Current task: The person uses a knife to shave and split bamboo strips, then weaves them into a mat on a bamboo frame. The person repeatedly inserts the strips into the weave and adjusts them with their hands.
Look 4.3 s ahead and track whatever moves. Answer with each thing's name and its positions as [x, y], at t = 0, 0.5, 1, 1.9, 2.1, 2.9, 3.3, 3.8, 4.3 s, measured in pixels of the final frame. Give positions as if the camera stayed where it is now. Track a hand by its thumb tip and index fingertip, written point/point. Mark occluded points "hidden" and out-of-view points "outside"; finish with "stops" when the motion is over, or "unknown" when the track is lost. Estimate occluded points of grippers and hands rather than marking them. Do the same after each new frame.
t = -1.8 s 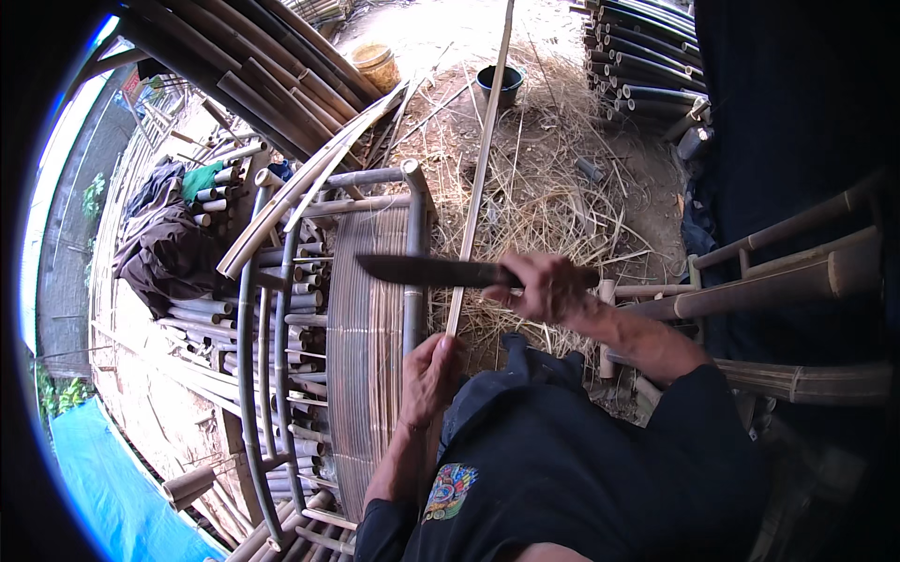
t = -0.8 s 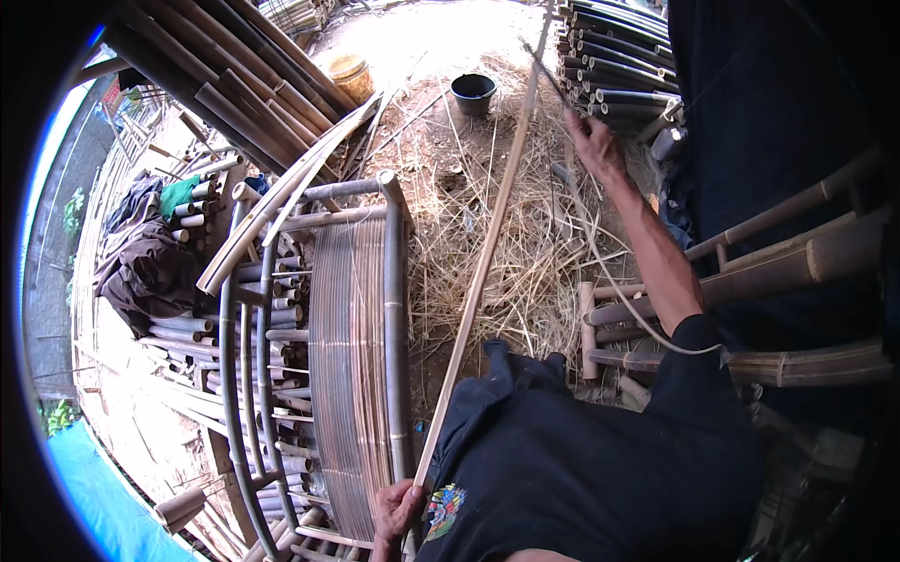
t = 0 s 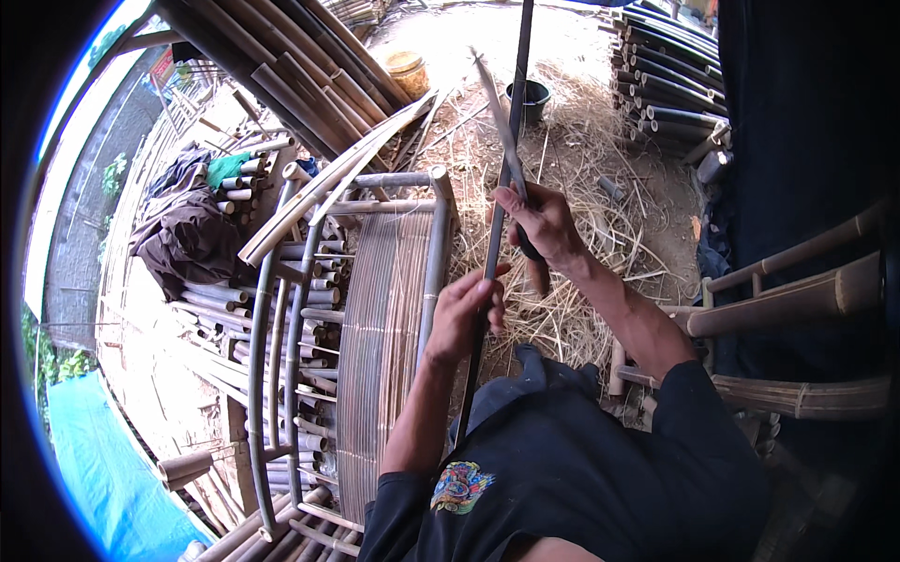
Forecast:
large knife with wooden handle: [516, 169] [491, 214] [521, 166] [491, 257] [495, 218] [633, 85] [521, 182] [489, 268] [568, 110]
long thin bamboo strip: [496, 232] [481, 239] [494, 239] [481, 218] [482, 230] [540, 251] [481, 236] [491, 241] [525, 231]
left hand: [485, 290]/[504, 274] [476, 291]/[474, 277] [475, 337]/[473, 320] [462, 306]/[468, 292] [470, 300]/[474, 284] [430, 456]/[439, 445] [453, 317]/[463, 299] [467, 292]/[480, 274] [461, 387]/[477, 368]
right hand: [504, 190]/[508, 208] [506, 243]/[533, 239] [536, 198]/[558, 200] [512, 270]/[530, 258] [506, 259]/[523, 251] [638, 98]/[647, 126] [548, 206]/[563, 209] [506, 271]/[528, 250] [583, 138]/[601, 150]

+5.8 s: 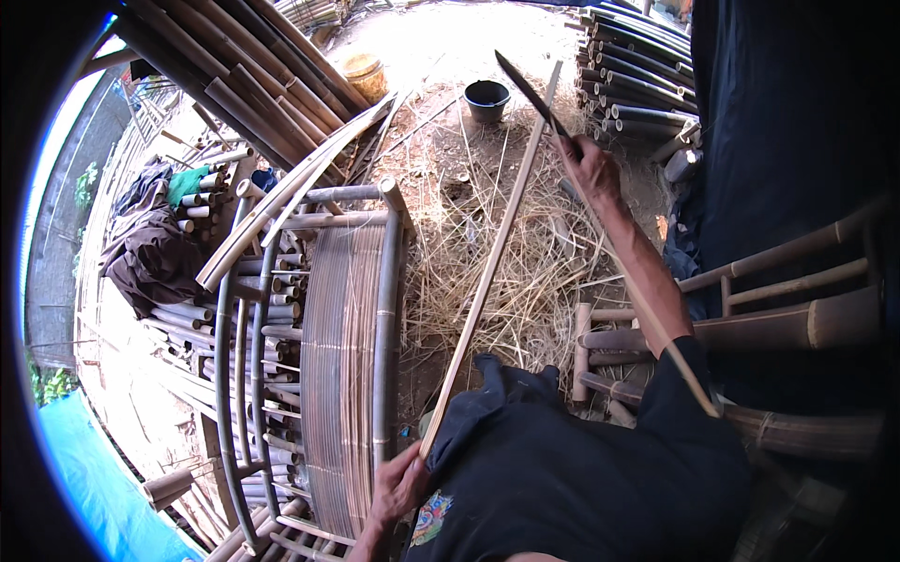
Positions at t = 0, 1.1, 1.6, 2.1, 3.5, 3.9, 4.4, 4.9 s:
large knife with wooden handle: [551, 121] [451, 319] [297, 264] [292, 202] [330, 249] [327, 262] stops
long thin bamboo strip: [495, 256] [200, 494] [223, 442] [283, 362] [302, 341] [305, 334] [307, 334] [291, 321]
left hand: [420, 456]/[430, 443] [188, 499]/[188, 479] [189, 400]/[199, 397] [275, 360]/[286, 381] [297, 377]/[304, 393] [289, 372]/[296, 388] [290, 371]/[297, 388] [288, 334]/[287, 337]
right hand: [560, 142]/[573, 158] [436, 326]/[448, 328] [290, 268]/[292, 265] [282, 205]/[287, 210] [339, 267]/[330, 251] [336, 274]/[327, 260] [337, 272]/[328, 257] [333, 263]/[329, 255]

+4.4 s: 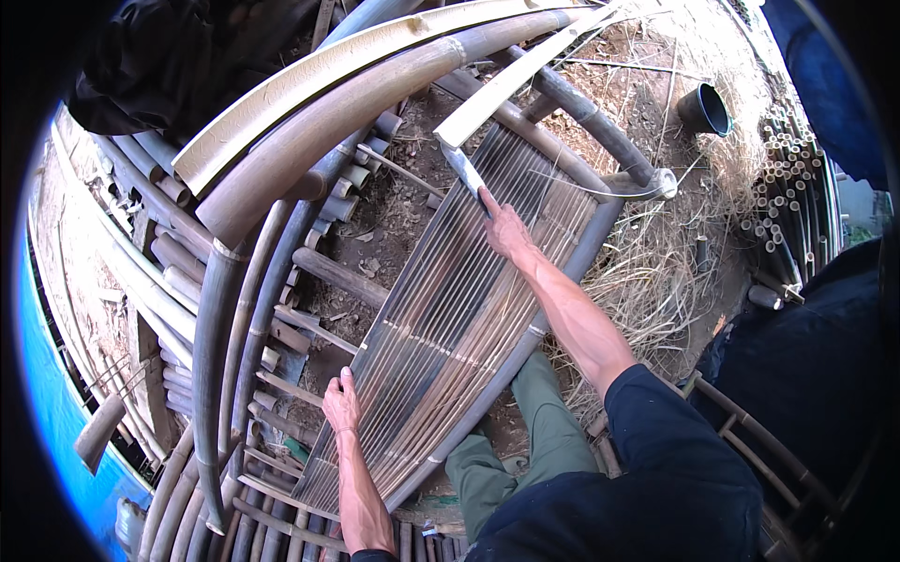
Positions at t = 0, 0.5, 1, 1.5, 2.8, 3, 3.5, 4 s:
large knife with wooden handle: [480, 194] [484, 185] [553, 323] [651, 271] [631, 500] [665, 551] outside outside
wide pale bamboo slat: [523, 70] [523, 70] [557, 52] [819, 369] [691, 555] [743, 524] stops
left hand: [345, 368]/[346, 388] [382, 331]/[363, 317] [468, 143]/[463, 148] unknown
right hand: [490, 223]/[485, 187] [493, 206]/[485, 180] [554, 325]/[543, 309] [654, 292]/[669, 284] [629, 504]/[634, 487] [659, 558]/[665, 545] outside outside

